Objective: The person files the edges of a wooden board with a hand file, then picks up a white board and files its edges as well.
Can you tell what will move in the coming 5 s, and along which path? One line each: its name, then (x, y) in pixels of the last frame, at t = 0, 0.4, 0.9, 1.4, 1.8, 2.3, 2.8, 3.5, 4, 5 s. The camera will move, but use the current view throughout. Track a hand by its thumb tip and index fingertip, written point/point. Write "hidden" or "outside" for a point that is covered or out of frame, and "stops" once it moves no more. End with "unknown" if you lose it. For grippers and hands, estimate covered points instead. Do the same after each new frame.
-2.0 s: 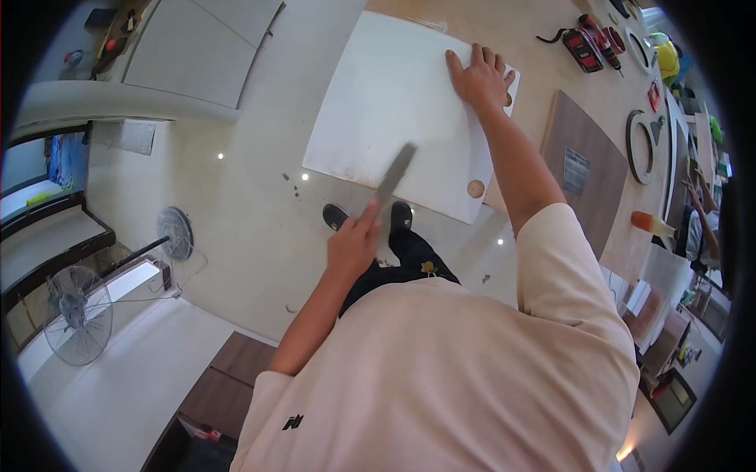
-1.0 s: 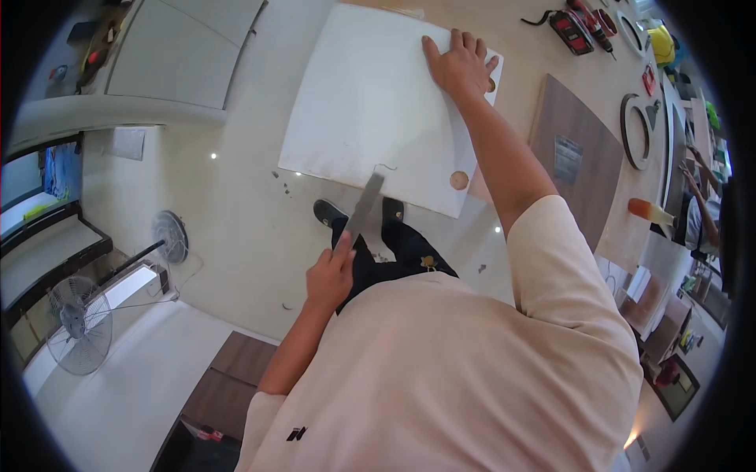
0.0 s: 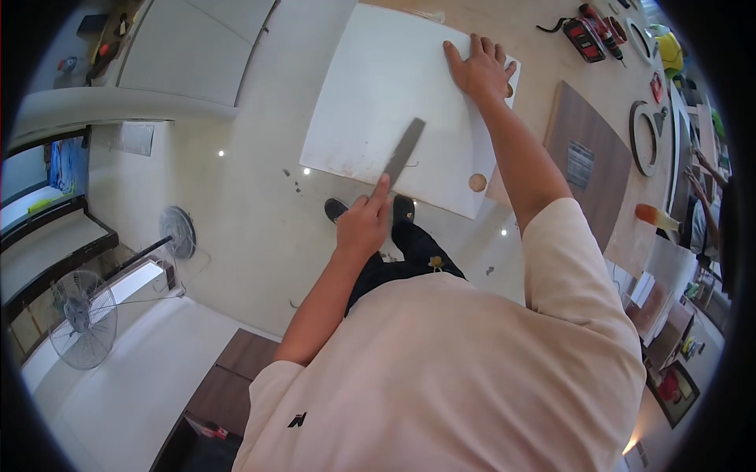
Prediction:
flat metal hand file with black and yellow handle: (396, 163) (390, 162) (381, 165) (339, 188) (343, 184) (372, 160) (268, 198) (234, 190) (456, 264) (317, 302)
left hand: (381, 206)/(382, 180) (376, 205)/(376, 179) (367, 201)/(366, 173) (342, 219)/(337, 194) (342, 221)/(338, 197) (361, 199)/(359, 173) (276, 225)/(264, 207) (225, 213)/(208, 176) (376, 170)/(393, 142) (331, 262)/(363, 258)

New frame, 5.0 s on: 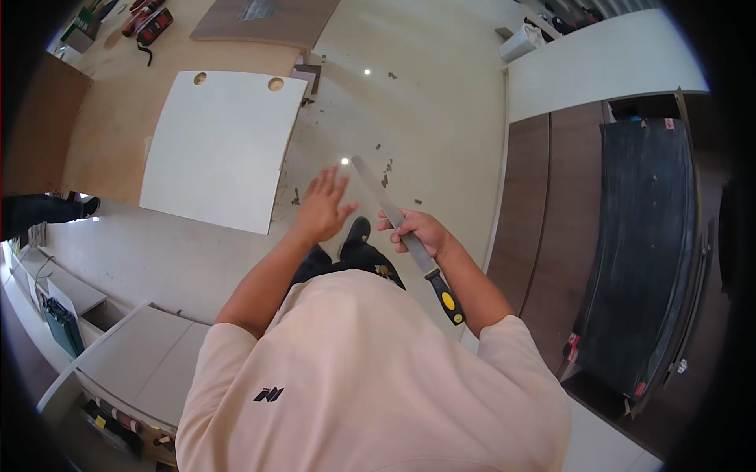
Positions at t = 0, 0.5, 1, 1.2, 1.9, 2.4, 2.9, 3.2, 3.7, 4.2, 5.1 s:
flat metal hand file with black and yellow handle: (391, 212) (392, 196) (310, 162) (310, 161) (292, 149) (316, 144) (306, 130) (319, 127) (313, 122) (293, 90) (293, 84)
left hand: (353, 203)/(347, 173) (267, 141)/(249, 122) (237, 138)/(210, 128) (236, 141)/(209, 131) (223, 144)/(198, 139) (234, 143)/(209, 133) (238, 142)/(210, 132) unknown
right hand: (397, 228)/(382, 215) (397, 222)/(398, 197) (333, 189)/(325, 169) (333, 186)/(324, 169) (320, 175)/(309, 160) (340, 167)/(330, 152) (329, 149)/(319, 137) (341, 148)/(331, 136) (336, 141)/(325, 126) (320, 108)/(308, 96) (326, 102)/(314, 89)

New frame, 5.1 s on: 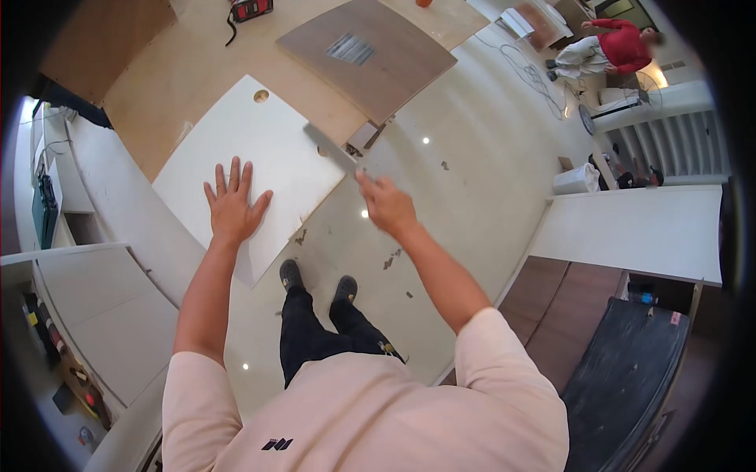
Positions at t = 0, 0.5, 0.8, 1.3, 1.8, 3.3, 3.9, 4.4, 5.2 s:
flat metal hand file with black and yellow handle: (344, 160) (345, 191) (337, 185) (316, 231) (305, 201) (292, 209) (320, 236) (303, 201) (324, 209)
left hand: (266, 195)/(246, 163) (267, 195)/(246, 165) (266, 191)/(245, 161) (260, 195)/(243, 164) (257, 201)/(247, 172) (242, 199)/(241, 176) (262, 205)/(250, 172) (263, 206)/(250, 172) (269, 184)/(249, 159)
right hand: (365, 196)/(361, 177) (359, 222)/(356, 202) (349, 222)/(348, 202) (325, 258)/(324, 239) (315, 238)/(314, 218) (307, 252)/(303, 231) (331, 271)/(329, 251) (317, 236)/(312, 215) (340, 240)/(334, 219)

